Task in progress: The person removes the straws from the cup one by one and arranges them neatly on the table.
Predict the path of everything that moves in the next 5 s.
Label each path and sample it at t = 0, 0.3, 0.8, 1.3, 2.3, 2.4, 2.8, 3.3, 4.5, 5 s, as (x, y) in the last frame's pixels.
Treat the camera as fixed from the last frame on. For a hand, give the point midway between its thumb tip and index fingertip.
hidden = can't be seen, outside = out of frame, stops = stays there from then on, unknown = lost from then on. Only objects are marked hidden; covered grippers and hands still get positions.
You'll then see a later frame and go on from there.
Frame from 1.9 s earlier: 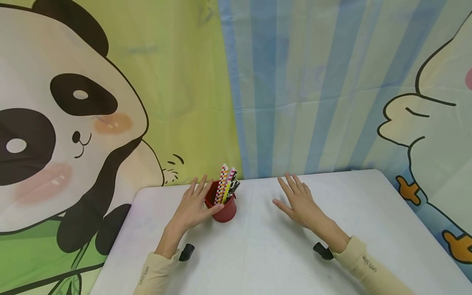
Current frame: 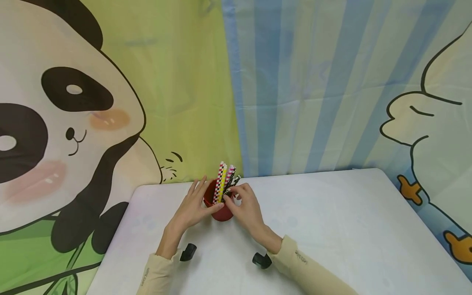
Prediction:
lavender straw: (226, 184) (226, 184) (226, 184) (226, 184) (225, 184) (225, 184) (225, 184) (226, 184) (232, 167) (241, 153)
right hand: (224, 196) (223, 192) (223, 185) (225, 170) (224, 173) (224, 173) (225, 173) (227, 176) (234, 151) (246, 136)

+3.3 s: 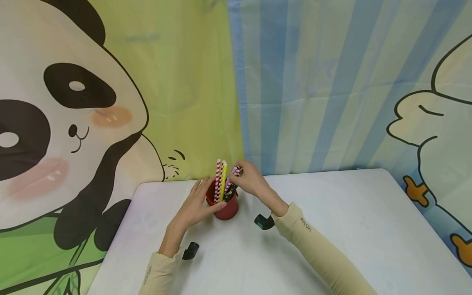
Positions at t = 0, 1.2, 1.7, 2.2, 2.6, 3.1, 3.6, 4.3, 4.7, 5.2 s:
lavender straw: (229, 184) (235, 166) (245, 152) (268, 148) (276, 157) (276, 170) (279, 182) (279, 191) stops
right hand: (230, 175) (237, 150) (250, 135) (262, 130) (256, 144) (253, 163) (254, 180) (255, 188) stops

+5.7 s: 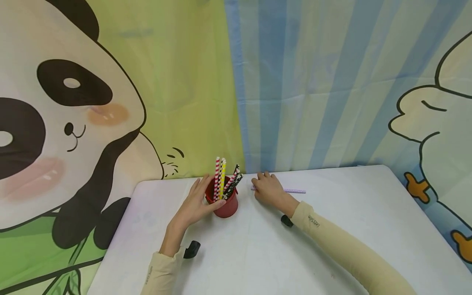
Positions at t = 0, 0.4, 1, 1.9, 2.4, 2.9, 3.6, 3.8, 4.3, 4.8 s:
pink and white striped straw: (229, 184) (229, 184) (229, 184) (229, 184) (229, 183) (229, 184) (230, 183) (230, 182) (232, 179) (234, 173)
right hand: (255, 188) (255, 191) (250, 185) (232, 185) (228, 183) (227, 183) (228, 183) (228, 182) (232, 175) (235, 168)

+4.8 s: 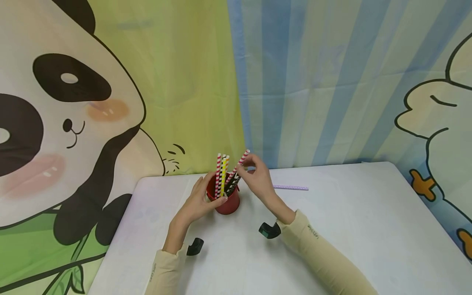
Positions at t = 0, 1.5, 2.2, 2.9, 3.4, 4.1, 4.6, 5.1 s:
pink and white striped straw: (235, 170) (261, 143) (270, 147) (272, 170) (274, 188) (279, 196) stops
right hand: (237, 166) (263, 139) (268, 142) (263, 168) (263, 186) (266, 193) stops

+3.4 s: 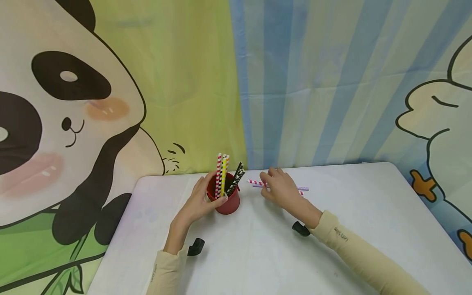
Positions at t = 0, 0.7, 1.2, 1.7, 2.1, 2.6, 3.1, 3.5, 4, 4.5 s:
pink and white striped straw: (275, 188) (280, 196) stops
right hand: (264, 186) (266, 193) (268, 193) (268, 193) (268, 193) (265, 193) (250, 186) (241, 185) (234, 176) (227, 178)

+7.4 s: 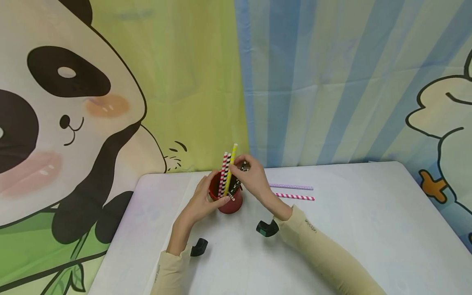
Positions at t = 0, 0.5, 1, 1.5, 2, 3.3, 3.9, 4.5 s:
yellow straw: (231, 169) (241, 154) (257, 138) (274, 143) (273, 167) (285, 207) stops
right hand: (230, 166) (240, 150) (259, 133) (272, 138) (267, 166) (271, 204) (272, 205) (271, 197)

